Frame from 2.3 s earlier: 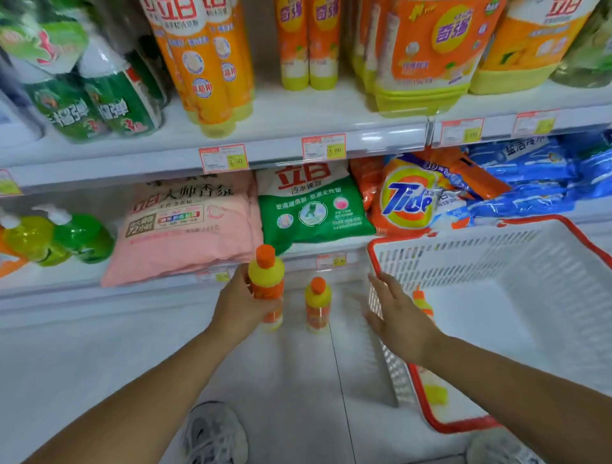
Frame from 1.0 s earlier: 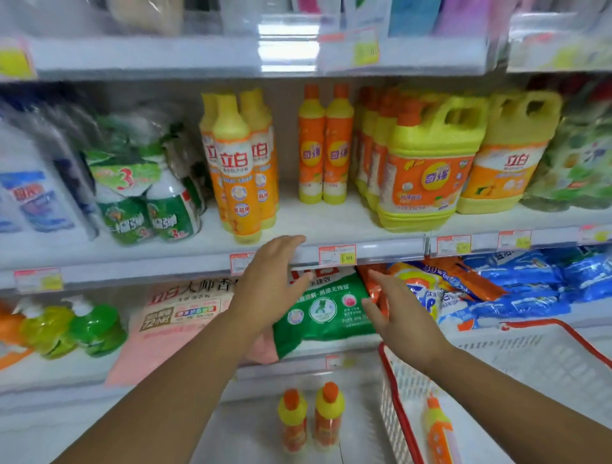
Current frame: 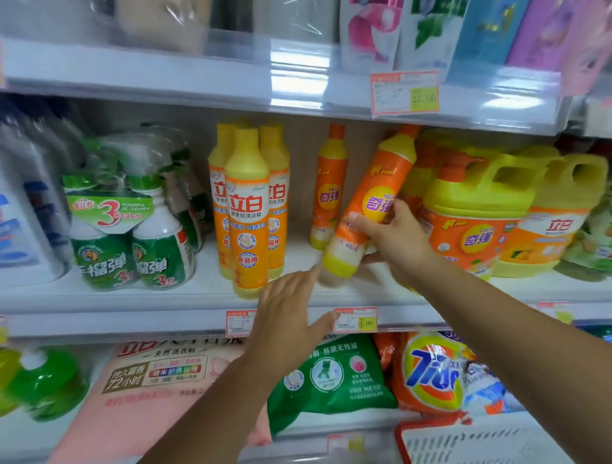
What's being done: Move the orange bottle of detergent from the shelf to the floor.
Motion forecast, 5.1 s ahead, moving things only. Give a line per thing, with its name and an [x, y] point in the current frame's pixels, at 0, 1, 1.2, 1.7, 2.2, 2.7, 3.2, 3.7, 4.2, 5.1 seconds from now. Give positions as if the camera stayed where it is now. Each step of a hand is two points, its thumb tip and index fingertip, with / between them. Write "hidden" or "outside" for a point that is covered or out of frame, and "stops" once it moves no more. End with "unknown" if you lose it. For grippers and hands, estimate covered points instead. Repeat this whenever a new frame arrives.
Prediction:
orange detergent bottle with orange cap: [371, 204] outside outside outside outside outside outside outside outside outside
left hand: [339, 306]/[320, 257] outside/[479, 461] outside/[466, 422] outside/[496, 461] outside outside outside outside outside [328, 325]/[327, 291]
right hand: [348, 217]/[366, 204] [547, 371]/[531, 291] [531, 366]/[532, 307] [541, 350]/[538, 295] [605, 371]/[544, 306] outside/[452, 382] outside outside outside [311, 217]/[340, 188]

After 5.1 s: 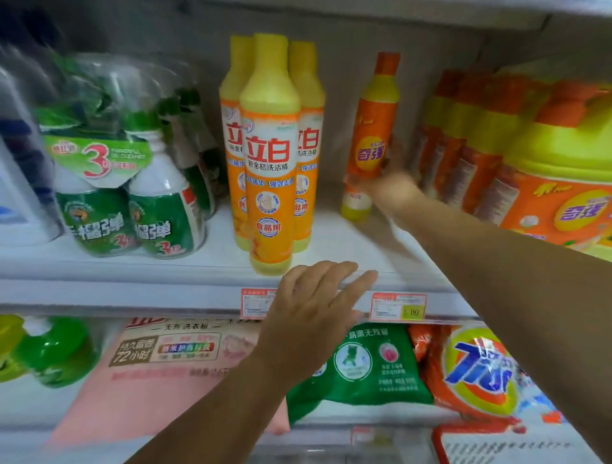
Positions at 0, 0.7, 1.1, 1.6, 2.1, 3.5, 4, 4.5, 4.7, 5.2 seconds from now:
orange detergent bottle with orange cap: [371, 140] hidden hidden hidden hidden outside [391, 163] [369, 143] [366, 140] [378, 124]
left hand: [363, 311]/[364, 269] [493, 423]/[449, 306] outside outside outside [515, 444]/[477, 301] [347, 304]/[335, 264] [346, 299]/[335, 266] [346, 299]/[334, 266] [331, 396]/[333, 343]
right hand: [345, 180]/[381, 146] [483, 328]/[464, 258] outside outside outside [506, 395]/[525, 293] [369, 219]/[392, 167] [354, 179]/[378, 151] [351, 178]/[378, 149] [424, 322]/[431, 289]

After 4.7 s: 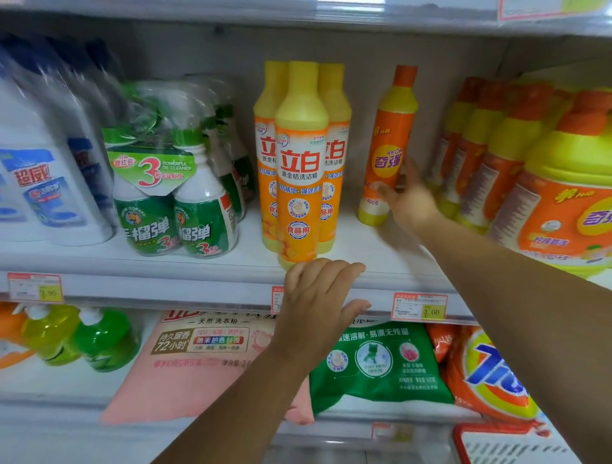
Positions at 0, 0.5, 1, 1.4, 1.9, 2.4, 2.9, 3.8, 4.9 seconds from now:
orange detergent bottle with orange cap: outside outside outside outside [392, 354] [357, 249] [367, 242] [361, 234] [406, 179]
orange detergent bottle with orange cap: outside outside outside outside outside [459, 175] [448, 170] [450, 138] [450, 138]
orange detergent bottle with orange cap: [388, 147] [400, 125] stops
left hand: [369, 298]/[358, 267] [356, 387]/[357, 338] outside outside [446, 368]/[416, 302] [388, 235]/[377, 203] [392, 230]/[375, 183] [385, 219]/[365, 173] [359, 307]/[354, 263]
right hand: [374, 183]/[399, 155] [445, 321]/[452, 290] outside outside [585, 383]/[605, 312] [429, 170]/[453, 144] [414, 218]/[443, 187] [426, 189]/[442, 167] [387, 226]/[412, 186]

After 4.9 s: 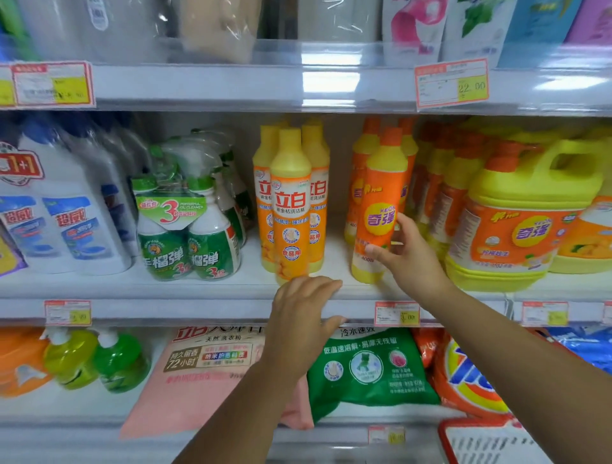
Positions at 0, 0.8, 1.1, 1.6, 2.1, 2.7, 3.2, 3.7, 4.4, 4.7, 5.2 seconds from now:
orange detergent bottle with orange cap: [379, 208] [368, 194] stops
orange detergent bottle with orange cap: outside outside outside outside [403, 427] [435, 205] [407, 197] stops
orange Liby bottle with yellow cap: [291, 206] [291, 206] [291, 206] [291, 206] [291, 206] [291, 206] [291, 206] [291, 206] [302, 216] [370, 246] [529, 458]
left hand: [346, 317]/[340, 279] [337, 322]/[340, 287] [326, 459]/[337, 413] outside outside [361, 311]/[346, 260] [359, 317]/[351, 280] [314, 286]/[295, 271] [289, 286]/[270, 238] [365, 403]/[335, 299] outside
right hand: [365, 247]/[383, 213] [378, 236]/[399, 214] [401, 447]/[407, 414] outside outside/[407, 413] [411, 259]/[429, 219] [394, 233]/[414, 204] [395, 232]/[417, 207] [270, 233]/[296, 192] [346, 297]/[384, 197] unknown

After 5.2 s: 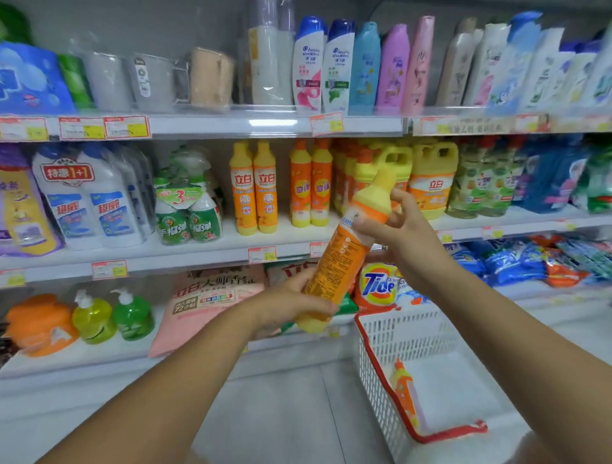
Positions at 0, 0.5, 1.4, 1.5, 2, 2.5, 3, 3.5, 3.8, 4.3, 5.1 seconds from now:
orange Liby bottle with yellow cap: [346, 251] [350, 283] [322, 307] [312, 323] [317, 365] [321, 370] stops
orange Liby bottle with yellow cap: [266, 188] [266, 188] [266, 188] [266, 188] [266, 188] [266, 188] [266, 188] [264, 185] [267, 184] [292, 212] [351, 269]
left hand: [342, 314]/[340, 278] [355, 326]/[341, 294] [333, 319]/[328, 293] [324, 338]/[316, 310] [330, 378]/[318, 359] [329, 376]/[316, 351] [265, 255]/[259, 232] [252, 256]/[245, 237] [252, 254]/[245, 235] [295, 281]/[288, 250] [347, 331]/[337, 291]
right hand: [353, 222]/[370, 192] [359, 245]/[368, 232] [338, 261]/[332, 265] [346, 296]/[344, 298] [368, 362]/[369, 343] [369, 362]/[369, 344] [321, 284]/[325, 269] [257, 203]/[279, 187] [257, 201]/[271, 191] [283, 224]/[287, 214] [354, 245]/[364, 229]

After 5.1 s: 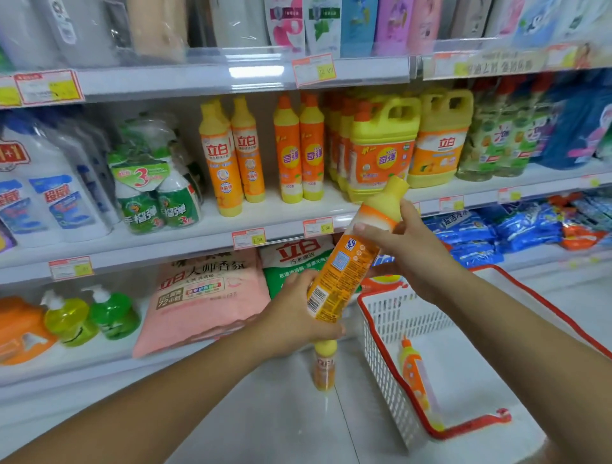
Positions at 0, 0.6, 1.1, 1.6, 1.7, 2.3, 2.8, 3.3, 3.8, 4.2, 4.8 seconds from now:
orange Liby bottle with yellow cap: [354, 256] [351, 266] [307, 329] [309, 373] [312, 374] stops
orange Liby bottle with yellow cap: [221, 159] [221, 159] [221, 159] [221, 159] [221, 159] [221, 159] [221, 159] [218, 160] [254, 161] [328, 212] [344, 244]
left hand: [351, 330]/[337, 281] [362, 306]/[346, 270] [322, 341]/[312, 313] [326, 390]/[311, 371] [330, 391]/[314, 371] [298, 368]/[290, 336] [234, 238]/[219, 211] [225, 240]/[218, 222] [248, 230]/[225, 180] [324, 288]/[301, 237] [345, 320]/[325, 268]
right hand: [355, 226]/[367, 204] [361, 228]/[363, 209] [342, 282]/[338, 267] [373, 367]/[376, 333] [376, 368]/[377, 335] [372, 362]/[378, 331] [268, 222]/[272, 200] [188, 155]/[219, 142] [231, 168]/[243, 141] [309, 191]/[328, 170] [341, 217]/[355, 189]

